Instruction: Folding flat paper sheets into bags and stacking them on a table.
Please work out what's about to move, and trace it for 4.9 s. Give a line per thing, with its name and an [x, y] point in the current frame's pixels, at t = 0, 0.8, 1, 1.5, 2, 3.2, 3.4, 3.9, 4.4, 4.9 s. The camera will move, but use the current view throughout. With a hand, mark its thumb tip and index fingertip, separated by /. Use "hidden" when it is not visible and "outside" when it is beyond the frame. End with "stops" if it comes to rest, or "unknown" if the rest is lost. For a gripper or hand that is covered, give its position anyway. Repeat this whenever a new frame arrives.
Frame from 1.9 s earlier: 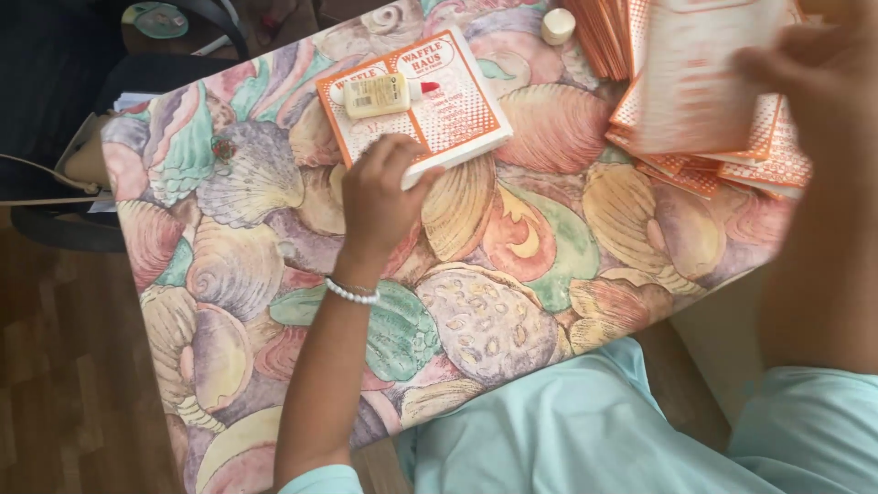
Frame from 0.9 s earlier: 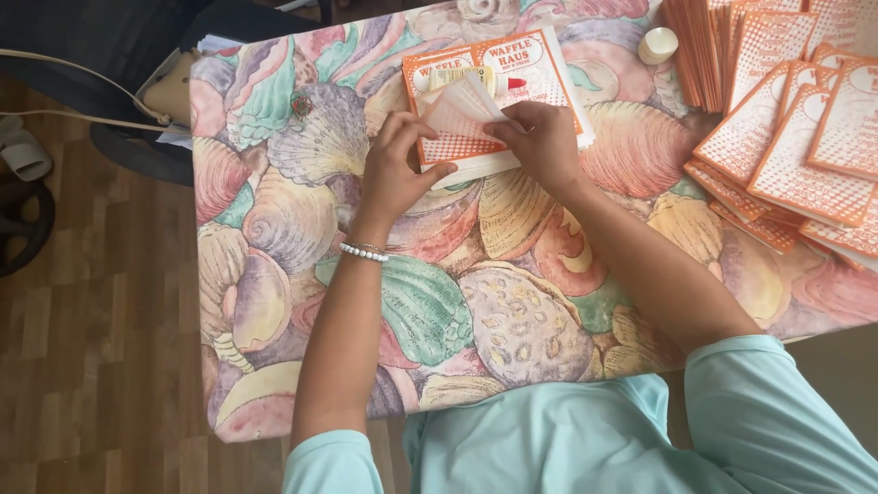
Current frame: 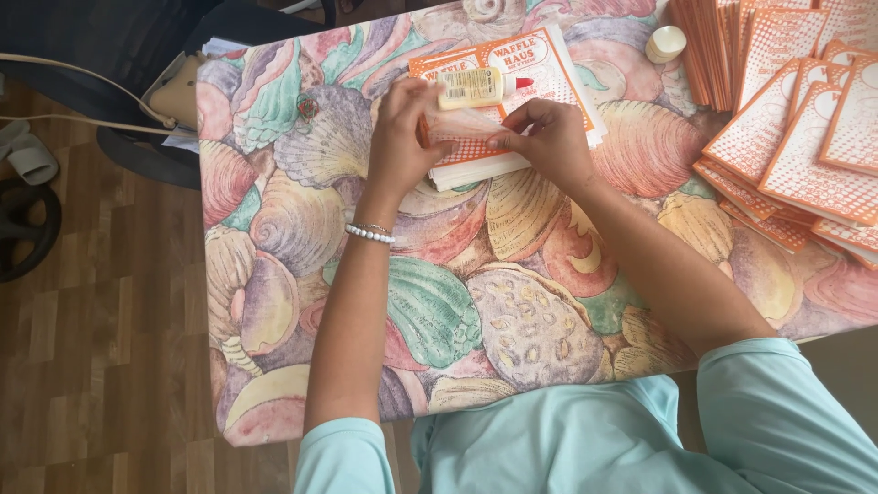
glue bottle with red tip: [475, 88] [470, 102] [466, 67] [467, 75] stops
printed Waffle Haus paper sheet: [497, 113] [516, 38] outside [497, 89] [500, 154] [500, 163] [503, 161] [496, 160] [495, 160] [548, 294]
left hand: [455, 146]/[442, 94] [442, 36]/[437, 51] outside [409, 80]/[405, 65] [426, 168]/[426, 171] [416, 180]/[424, 173] [421, 172]/[429, 164] [423, 176]/[424, 163] [420, 180]/[429, 181] [440, 247]/[437, 227]
right hand: [491, 135]/[508, 130] [515, 90]/[500, 67] [491, 90]/[480, 74] [557, 105]/[565, 48] [543, 171]/[563, 145] [553, 173]/[570, 151] [555, 174]/[570, 151] [501, 157]/[536, 85] [484, 117]/[493, 120] [515, 213]/[512, 210]

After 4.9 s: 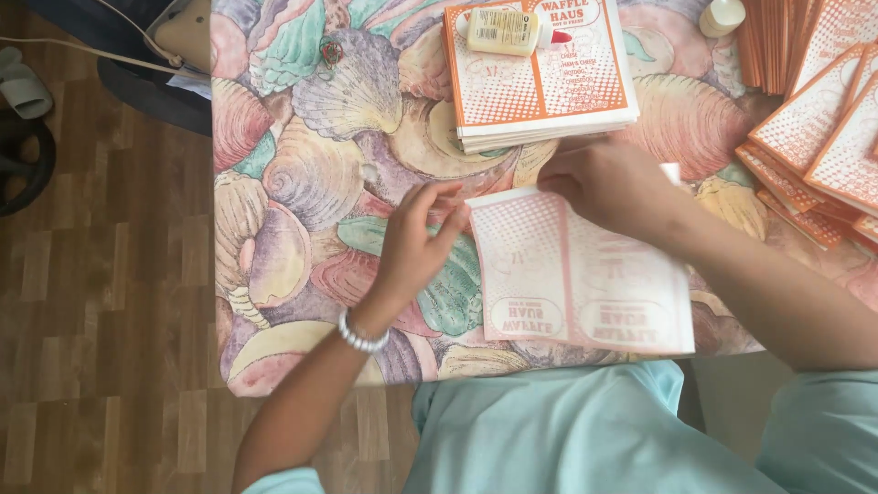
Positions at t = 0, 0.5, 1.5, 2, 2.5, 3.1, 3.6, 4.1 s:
printed Waffle Haus paper sheet: [573, 266] [565, 254] [529, 187] [538, 158] [535, 172] [547, 163] [539, 160] [534, 153]
left hand: [468, 208]/[464, 187] [478, 205]/[483, 198] [440, 136]/[443, 134] [438, 155]/[450, 154] [445, 158]/[451, 151] [478, 159]/[464, 140] [450, 170]/[458, 166] [449, 164]/[457, 164]
right hand: [547, 179]/[544, 175] [538, 189]/[530, 182] [610, 166]/[620, 100] [609, 155]/[623, 117] [608, 164]/[617, 139] [612, 159]/[619, 140] [607, 165]/[624, 125] [598, 166]/[610, 142]

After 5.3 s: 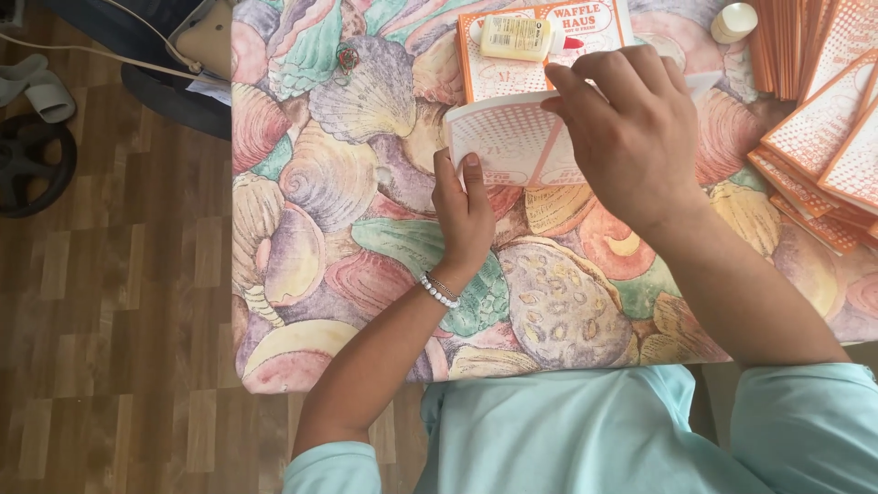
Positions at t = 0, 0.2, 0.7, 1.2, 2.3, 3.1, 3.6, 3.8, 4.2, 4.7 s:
printed Waffle Haus paper sheet: [551, 141] [555, 139] [572, 243] [556, 249] [556, 242] [556, 246] stops
left hand: [471, 159]/[471, 162] [470, 160]/[472, 163] [479, 241]/[474, 220] [478, 193]/[488, 184] [486, 195]/[493, 196] [481, 203]/[488, 202] [463, 199]/[463, 202] [499, 211]/[515, 190] [495, 226]/[509, 190] [500, 224]/[518, 189]
right hand: [543, 87]/[556, 74] [548, 81]/[557, 81] [567, 155]/[564, 167] [532, 183]/[527, 178] [548, 193]/[550, 193] [550, 196]/[529, 191] [549, 201]/[525, 192] [550, 203]/[535, 193] [555, 201]/[544, 189] [575, 196]/[562, 191]

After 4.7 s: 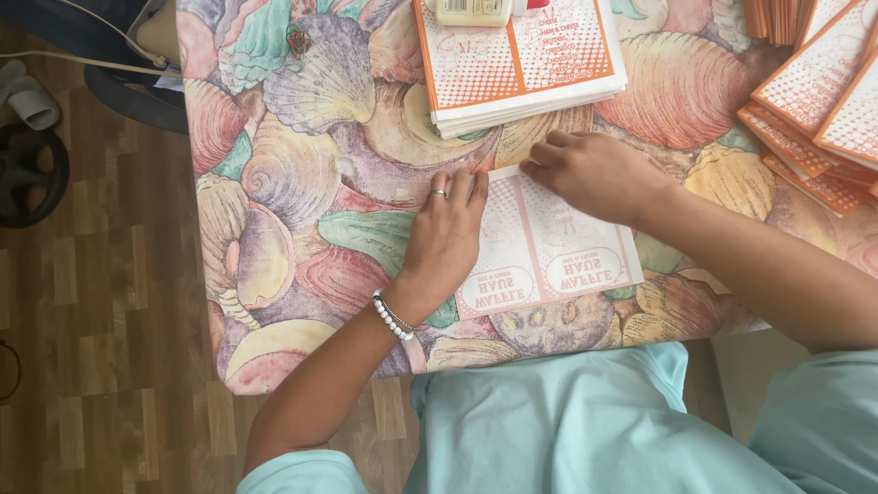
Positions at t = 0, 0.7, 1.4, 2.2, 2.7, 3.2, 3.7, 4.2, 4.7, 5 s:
left hand: [466, 213]/[482, 175] [475, 212]/[497, 172] [493, 205]/[506, 172] [498, 199]/[532, 161] [502, 205]/[530, 162] [504, 200]/[537, 162] [505, 199]/[533, 164] [457, 207]/[475, 178] [481, 190]/[487, 174] [545, 199]/[537, 153]
right hand: [544, 178]/[532, 172] [560, 176]/[532, 170] [570, 168]/[553, 164] [590, 164]/[568, 160] [598, 164]/[579, 160] [598, 163]/[579, 162] [575, 173]/[566, 172] [519, 184]/[517, 185] [600, 164]/[601, 171] [616, 157]/[603, 149]

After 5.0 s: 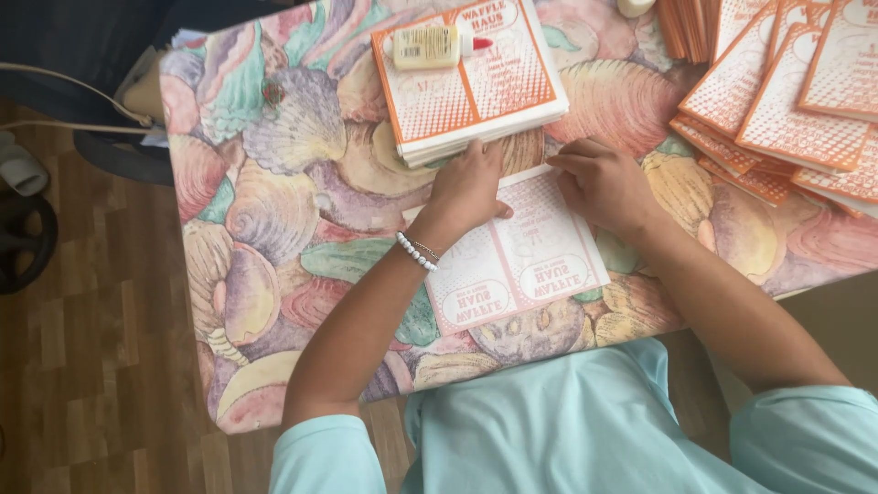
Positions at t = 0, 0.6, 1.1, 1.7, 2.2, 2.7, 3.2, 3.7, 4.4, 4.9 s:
printed Waffle Haus paper sheet: [505, 251] [506, 247] [517, 140] [505, 159] [497, 173] [495, 260] stops
left hand: [506, 212]/[493, 171] [500, 211]/[492, 187] [448, 163]/[452, 156] [452, 180]/[456, 159] [466, 209]/[470, 188] [425, 229]/[422, 211] [434, 236]/[422, 199] stops
right hand: [564, 168]/[551, 162] [597, 134]/[588, 123] [639, 89]/[600, 118] [429, 165]/[436, 95] [408, 127]/[416, 135] [427, 187]/[426, 179] [432, 191]/[429, 183] [432, 190]/[427, 184] [459, 198]/[460, 199] [463, 199]/[462, 201]

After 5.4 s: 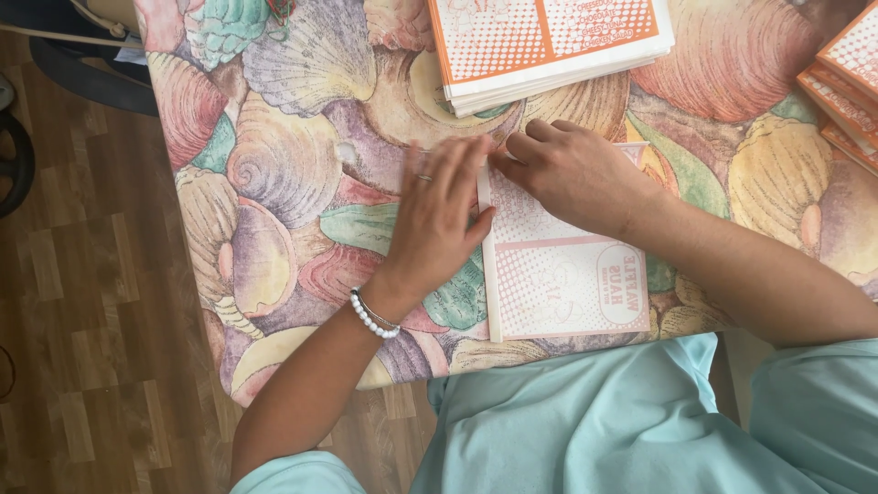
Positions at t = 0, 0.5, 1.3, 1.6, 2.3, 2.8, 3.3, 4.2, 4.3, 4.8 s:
printed Waffle Haus paper sheet: [565, 243] [569, 242] [571, 241] [571, 241] [572, 244] [576, 242] [574, 245] [573, 242] [573, 243] [563, 193]
left hand: [493, 206]/[490, 140] [497, 205]/[511, 149] [498, 202]/[526, 149] [502, 197]/[531, 147] [507, 197]/[545, 150] [515, 187]/[535, 149] [515, 182]/[539, 156] [512, 192]/[510, 162] [522, 191]/[509, 158] [508, 141]/[476, 141]
right hand: [518, 170]/[516, 168] [651, 144]/[606, 145] [626, 162]/[578, 146] [621, 161]/[569, 146] [623, 166]/[594, 153] [627, 158]/[619, 158] [617, 159]/[599, 151] [584, 170]/[576, 167] [622, 166]/[612, 160] [657, 146]/[687, 24]

